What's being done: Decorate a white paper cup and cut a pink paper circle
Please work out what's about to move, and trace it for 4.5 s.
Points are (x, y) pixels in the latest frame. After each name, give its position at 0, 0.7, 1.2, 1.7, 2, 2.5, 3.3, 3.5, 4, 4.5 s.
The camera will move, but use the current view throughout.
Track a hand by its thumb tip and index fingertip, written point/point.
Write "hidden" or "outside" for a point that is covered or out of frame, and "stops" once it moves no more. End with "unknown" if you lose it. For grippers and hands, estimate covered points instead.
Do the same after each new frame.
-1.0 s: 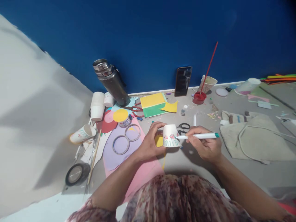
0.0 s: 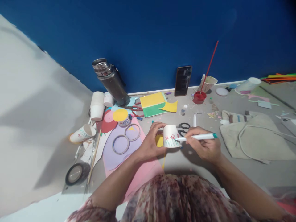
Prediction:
white marker with green end: (196, 137) (208, 126) (184, 128) (201, 128) (201, 134) (198, 134) (202, 132) stops
left hand: (171, 149)/(169, 127) (170, 149)/(168, 127) (175, 154)/(168, 124) (170, 148)/(165, 126) (168, 148)/(167, 126) (169, 149)/(168, 127) stops
right hand: (187, 136)/(185, 141) (199, 126)/(195, 124) (175, 150)/(176, 126) (191, 132)/(189, 123) (193, 133)/(190, 134) (190, 134)/(187, 137) (194, 131)/(191, 133) stops

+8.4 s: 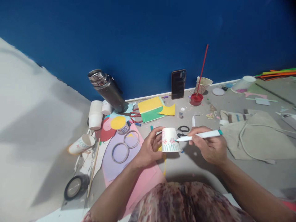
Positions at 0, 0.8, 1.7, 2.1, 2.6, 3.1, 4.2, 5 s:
white marker with green end: (199, 136) (199, 137) (199, 136) (199, 138) (203, 135) (200, 132) (193, 140) (194, 140)
right hand: (191, 135)/(189, 138) (190, 136)/(187, 140) (192, 135)/(189, 138) (191, 137)/(188, 140) (195, 133)/(191, 136) (193, 131)/(189, 132) (184, 139)/(184, 143) (185, 140)/(185, 144)

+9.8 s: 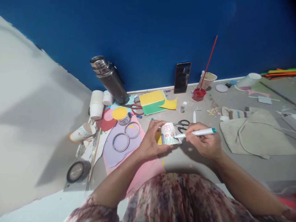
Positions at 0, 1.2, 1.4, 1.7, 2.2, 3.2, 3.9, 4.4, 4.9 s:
white paper cup with house and flower drawings: (169, 134) (170, 135) (171, 136) (171, 135) (171, 135) (171, 133) (172, 133) (172, 134) (167, 127)
white marker with green end: (195, 133) (196, 133) (194, 133) (199, 131) (195, 133) (199, 123) (188, 123) (186, 125) (201, 120)
left hand: (172, 147)/(168, 125) (174, 149)/(170, 126) (174, 150)/(170, 126) (174, 148)/(170, 126) (173, 149)/(171, 126) (171, 146)/(168, 123) (173, 149)/(167, 120) (171, 147)/(170, 123) (167, 138)/(163, 117)
right hand: (187, 132)/(186, 138) (186, 132)/(186, 138) (185, 133)/(184, 138) (190, 130)/(189, 135) (186, 132)/(186, 138) (189, 127)/(188, 119) (178, 142)/(179, 120) (175, 145)/(176, 122) (193, 122)/(190, 116)

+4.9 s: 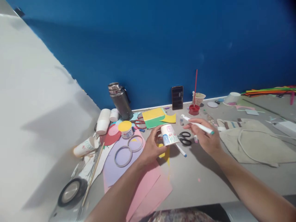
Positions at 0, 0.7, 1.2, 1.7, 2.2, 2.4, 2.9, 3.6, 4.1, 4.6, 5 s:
white paper cup with house and flower drawings: (169, 135) (162, 132) (166, 135) (165, 135) (167, 137) stops
white marker with green end: (198, 125) (195, 114) (191, 126) (191, 129) (192, 132) (191, 131) (192, 133) (189, 135) (191, 134) stops
left hand: (170, 147)/(165, 127) (163, 144)/(158, 127) (164, 147)/(161, 128) (164, 147)/(161, 128) (166, 147)/(164, 130) (166, 147)/(164, 129) (167, 147)/(164, 130) stops
right hand: (191, 127)/(188, 123) (187, 111)/(192, 118) (184, 124)/(186, 130) (182, 130)/(183, 131) (182, 132)/(182, 133) (182, 132)/(182, 134) (182, 134)/(181, 135) (180, 136)/(179, 138) (181, 135)/(180, 137) stops

